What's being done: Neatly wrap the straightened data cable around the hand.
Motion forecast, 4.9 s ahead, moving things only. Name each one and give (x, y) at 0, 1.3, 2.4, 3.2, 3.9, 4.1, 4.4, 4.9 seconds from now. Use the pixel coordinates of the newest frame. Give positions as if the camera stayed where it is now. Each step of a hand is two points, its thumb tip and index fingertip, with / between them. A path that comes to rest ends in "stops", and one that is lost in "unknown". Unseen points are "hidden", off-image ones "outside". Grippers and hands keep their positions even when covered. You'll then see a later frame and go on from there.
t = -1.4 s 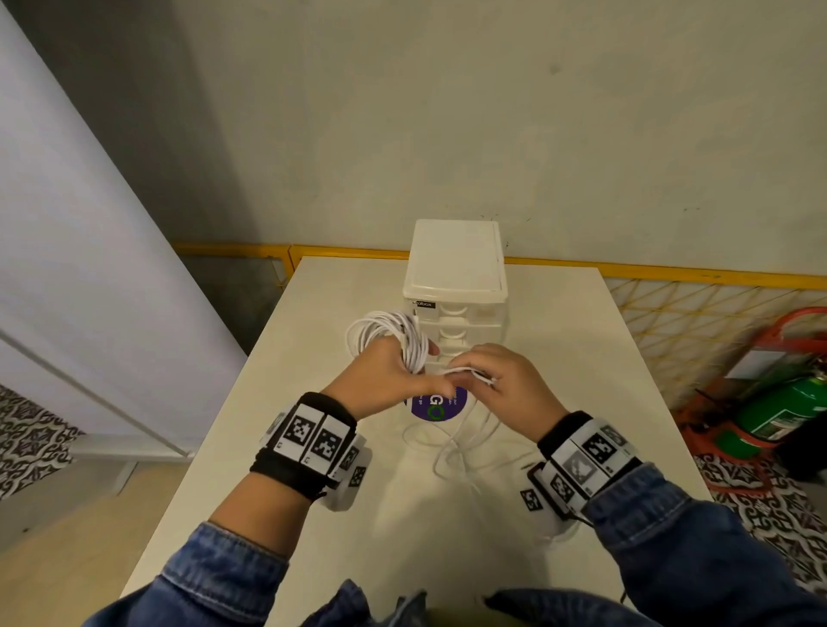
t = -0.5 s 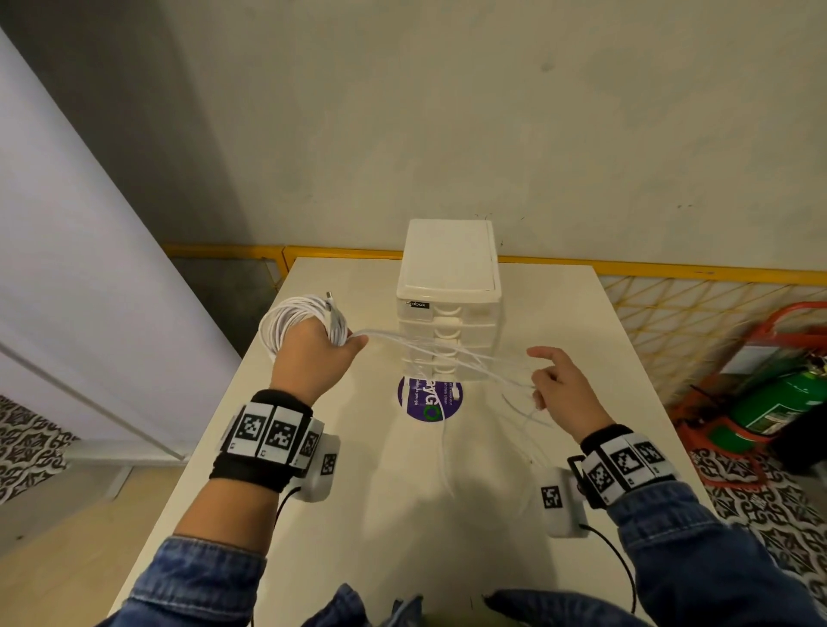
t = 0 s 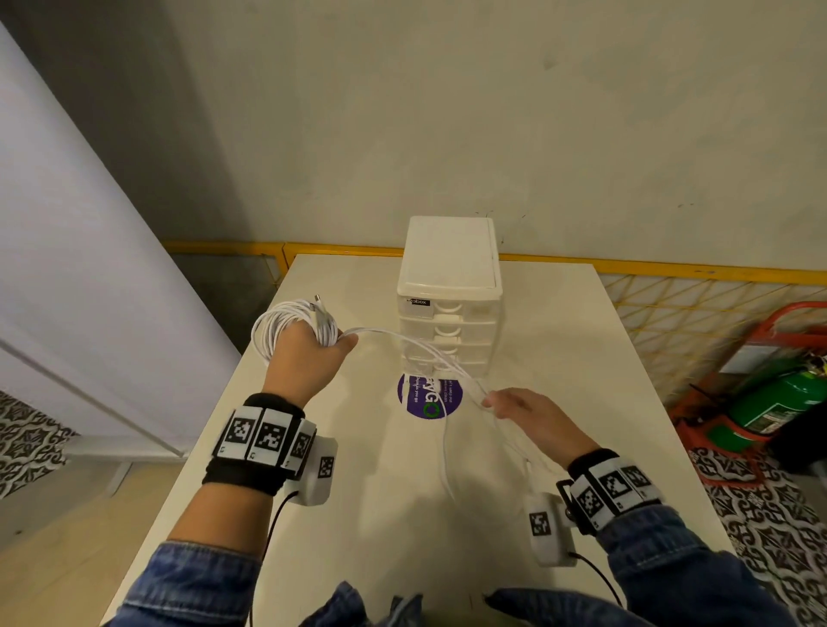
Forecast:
white data cable: (298, 327) (394, 380) (443, 397) (333, 333) (424, 381) (415, 364) (386, 322) (337, 318)
left hand: (350, 331)/(336, 351) (423, 388)/(411, 399) (481, 392)/(467, 416) (335, 284)/(341, 297) (454, 347)/(460, 385) (426, 312)/(439, 350) (365, 261)/(392, 293) (279, 268)/(335, 283)
right hand: (488, 398)/(488, 415) (468, 406)/(456, 354) (457, 383)/(448, 387) (406, 441)/(391, 424) (450, 333)/(438, 334) (449, 345)/(443, 368) (436, 389)/(433, 409) (425, 417)/(411, 398)

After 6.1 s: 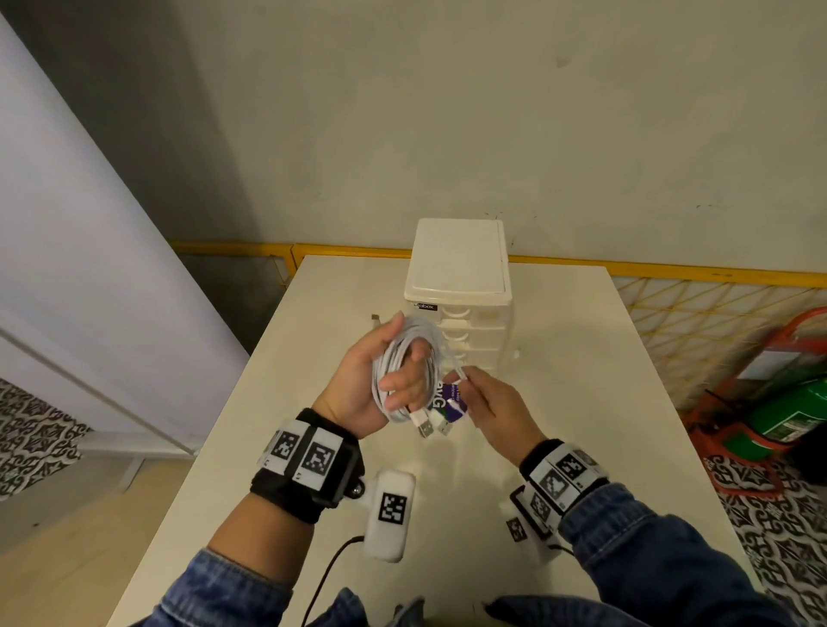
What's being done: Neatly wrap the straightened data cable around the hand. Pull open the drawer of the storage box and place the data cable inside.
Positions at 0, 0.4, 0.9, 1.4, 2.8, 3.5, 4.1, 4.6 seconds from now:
white data cable: (408, 370) (357, 311) (358, 347) (432, 403) (402, 413) (475, 390) (531, 347) (532, 339)
left hand: (413, 319)/(425, 358) (328, 249)/(350, 274) (406, 339)/(393, 380) (466, 413)/(445, 425) (399, 358)/(396, 380) (483, 397)/(481, 359) (490, 340)/(490, 344) (452, 365)/(456, 363)
right hand: (461, 382)/(446, 383) (445, 425)/(430, 405) (442, 369)/(422, 367) (454, 345)/(426, 349) (393, 374)/(395, 365) (487, 338)/(481, 349) (525, 296)/(529, 274) (510, 302)/(503, 286)

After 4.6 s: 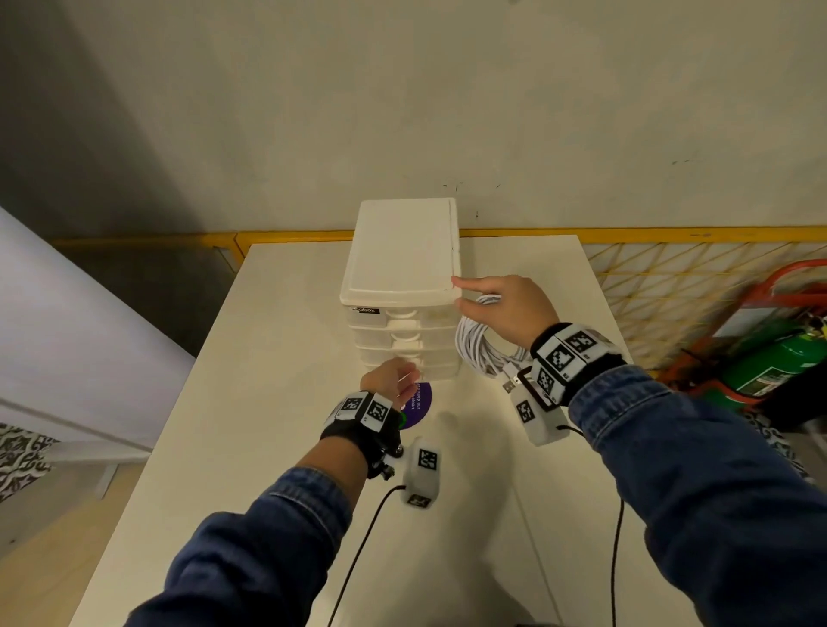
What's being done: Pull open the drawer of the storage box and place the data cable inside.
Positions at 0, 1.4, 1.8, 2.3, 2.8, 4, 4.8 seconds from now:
white data cable: (486, 340) (476, 352) (460, 361) (400, 371) (410, 383) (404, 378) (400, 382)
translucent plastic drawer: (411, 370) (408, 399) (408, 400) (408, 400) (408, 400) (408, 400) (408, 390)
left hand: (407, 366)/(411, 365) (407, 445)/(408, 454) (406, 398)/(393, 395) (397, 356)/(390, 343) (417, 363)/(411, 361) (404, 394)/(400, 369) (386, 275)/(351, 252)
right hand: (459, 300)/(452, 281) (452, 303)/(452, 278) (457, 311)/(457, 308) (423, 333)/(414, 334) (425, 370)/(434, 341) (413, 440)/(416, 388) (424, 439)/(429, 399)

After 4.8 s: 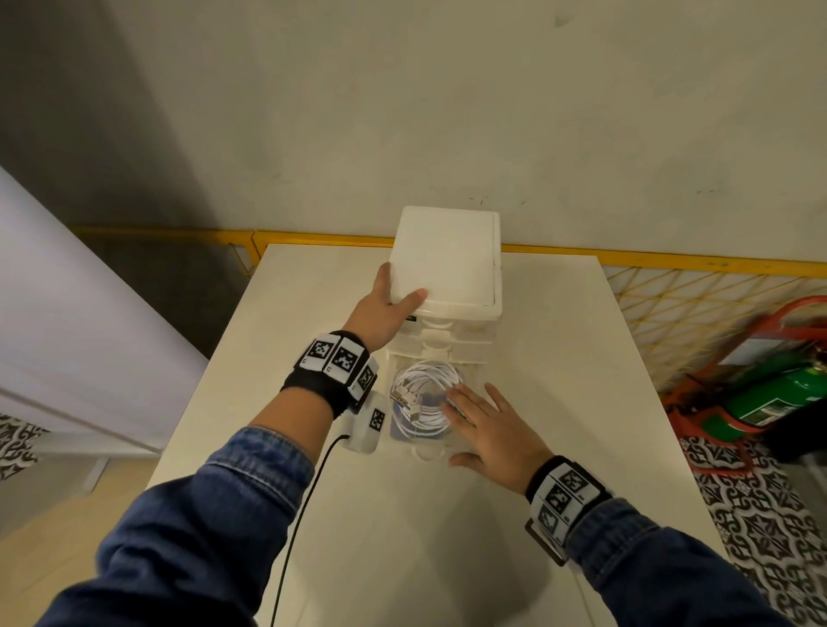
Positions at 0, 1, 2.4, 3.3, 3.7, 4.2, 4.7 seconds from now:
white data cable: (425, 398) (420, 387) (418, 382) (426, 375) (426, 375) hidden hidden
translucent plastic drawer: (432, 406) (433, 395) (434, 389) stops
left hand: (423, 290)/(385, 263) (425, 290)/(388, 265) (425, 292)/(386, 266) (425, 289)/(389, 266) (424, 295)/(404, 264) stops
right hand: (451, 459)/(454, 417) (444, 429)/(424, 371) (436, 420)/(431, 356) (495, 423)/(473, 409) (480, 417)/(466, 409) (467, 376)/(507, 343) (435, 380)/(478, 342)

